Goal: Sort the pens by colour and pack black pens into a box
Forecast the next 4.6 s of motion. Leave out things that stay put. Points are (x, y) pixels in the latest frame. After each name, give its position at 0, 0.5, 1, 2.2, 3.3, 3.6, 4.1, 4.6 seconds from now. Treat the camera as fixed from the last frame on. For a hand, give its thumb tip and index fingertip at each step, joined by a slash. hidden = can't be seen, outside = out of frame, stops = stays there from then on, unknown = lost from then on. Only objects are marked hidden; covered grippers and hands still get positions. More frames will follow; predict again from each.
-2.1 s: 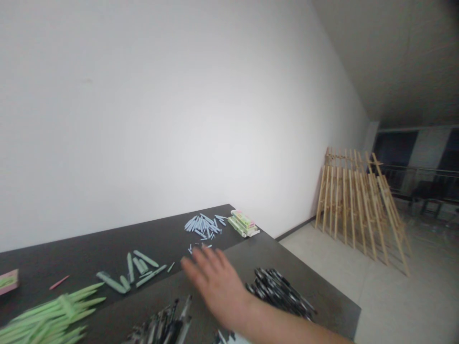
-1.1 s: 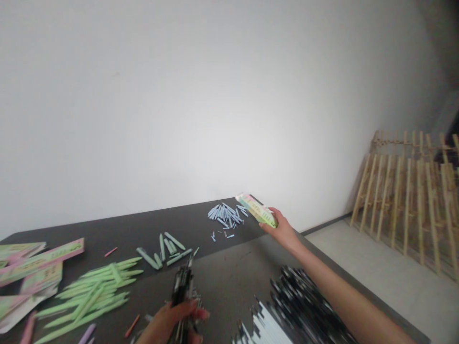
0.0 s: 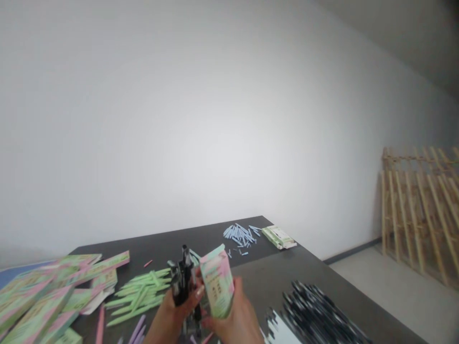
green and pink pen box: (217, 283) (194, 299) (192, 305) (199, 284) (200, 282) (197, 290) (195, 317) (201, 305)
bunch of black pens: (186, 290) (181, 287) (185, 288) (194, 277) (173, 289) (141, 287) (169, 287) (185, 285)
left hand: (203, 288)/(204, 274) (196, 284)/(193, 293) (202, 287)/(198, 296) (194, 284)/(194, 285) (196, 275)/(192, 287) (163, 266)/(165, 284) (188, 275)/(188, 283) (206, 282)/(205, 278)
right hand: (212, 319)/(224, 288) (210, 323)/(209, 282) (209, 281)/(208, 276) (213, 298)/(212, 309) (218, 281)/(218, 269) (212, 290)/(210, 300) (206, 299)/(210, 313) (213, 284)/(214, 300)

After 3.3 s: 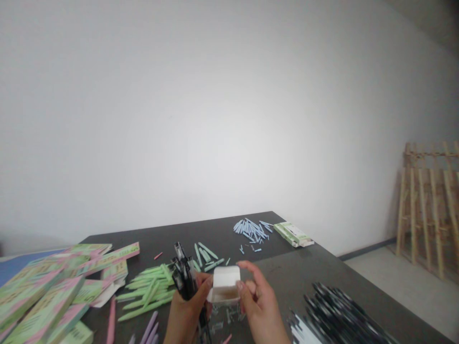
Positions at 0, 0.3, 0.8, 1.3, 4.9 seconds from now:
green and pink pen box: (225, 287) (221, 295) (222, 334) (227, 323) hidden
bunch of black pens: (189, 289) (155, 288) (187, 289) (204, 285) (233, 282)
left hand: (214, 275)/(210, 286) (179, 264)/(182, 285) (209, 276)/(208, 285) (228, 284)/(225, 278) unknown
right hand: (239, 282)/(236, 267) (232, 291)/(229, 301) (227, 302)/(231, 317) (236, 286)/(236, 304) (236, 294)/(234, 273)

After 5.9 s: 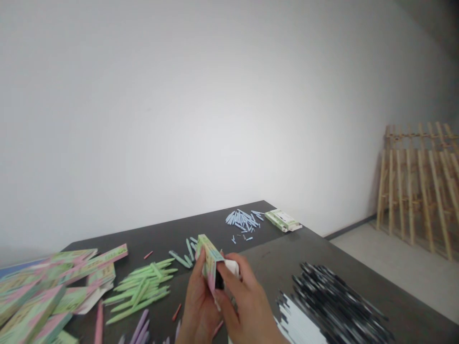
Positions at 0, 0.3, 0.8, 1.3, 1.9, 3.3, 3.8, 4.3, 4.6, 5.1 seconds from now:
green and pink pen box: (211, 265) (207, 265) (194, 261) (210, 258) (214, 263) (198, 267) (192, 264) (195, 253) (195, 249) (193, 248)
bunch of black pens: (219, 277) (213, 281) hidden hidden hidden (240, 276) (235, 268) (220, 264) (221, 263) (228, 266)
right hand: (225, 300)/(214, 265) (228, 300)/(212, 271) (223, 274)/(220, 261) (242, 256)/(231, 258) (243, 258)/(231, 262) (240, 251)/(240, 265) (247, 250)/(238, 257) (230, 281)/(223, 264) (230, 278)/(223, 264) (226, 282)/(216, 272)

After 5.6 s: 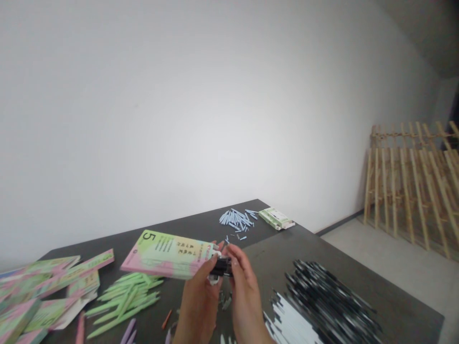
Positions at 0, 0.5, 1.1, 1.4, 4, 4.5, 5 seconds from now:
green and pink pen box: (171, 256) (212, 245) (180, 257) (197, 261) (182, 253) (186, 265) (175, 269)
bunch of black pens: (222, 267) (211, 299) (221, 274) (227, 264) (219, 286) (218, 281) (211, 279)
left hand: (221, 261)/(219, 251) (223, 257)/(216, 251) (209, 265)/(207, 258) (219, 256)/(225, 253) (208, 263)/(206, 254) (202, 261)/(203, 256) (198, 263)/(201, 250)
right hand: (233, 261)/(227, 250) (212, 278)/(204, 289) (223, 259)/(217, 273) (229, 263)/(227, 258) (222, 262)/(216, 278) (226, 262)/(221, 276) (235, 251)/(227, 256)

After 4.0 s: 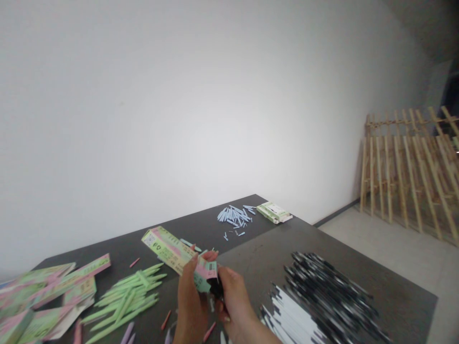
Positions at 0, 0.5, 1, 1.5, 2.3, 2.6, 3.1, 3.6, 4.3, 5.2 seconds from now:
green and pink pen box: (176, 254) (180, 266) (170, 271) (161, 263) (169, 260) (169, 261) (163, 264) (160, 265) (152, 265) (156, 263)
bunch of black pens: (215, 286) (214, 281) (207, 278) (196, 278) (199, 279) (199, 279) (195, 278) (196, 276) (192, 272) (196, 277)
left hand: (203, 263)/(201, 253) (197, 261)/(198, 256) (193, 263)/(196, 250) (188, 266)/(193, 246) (192, 259)/(198, 244) (191, 258)/(200, 245) (192, 260)/(197, 243) (186, 258)/(192, 245) stops
right hand: (217, 261)/(213, 277) (221, 261)/(217, 275) (229, 250)/(222, 255) (214, 286)/(200, 272) (213, 287)/(201, 276) (208, 292)/(199, 279) (205, 290)/(197, 282) (215, 291)/(201, 280) (209, 293)/(201, 277) (207, 298)/(199, 279)

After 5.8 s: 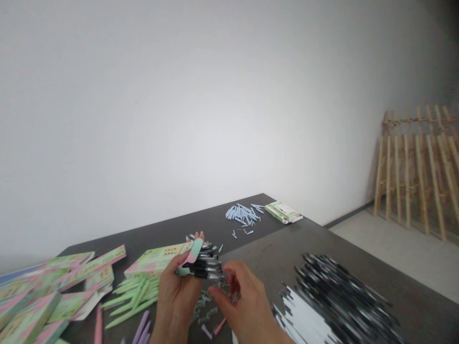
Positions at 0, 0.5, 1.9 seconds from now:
right hand: (215, 291)/(221, 278) (217, 278)/(217, 294) (227, 264)/(222, 269)

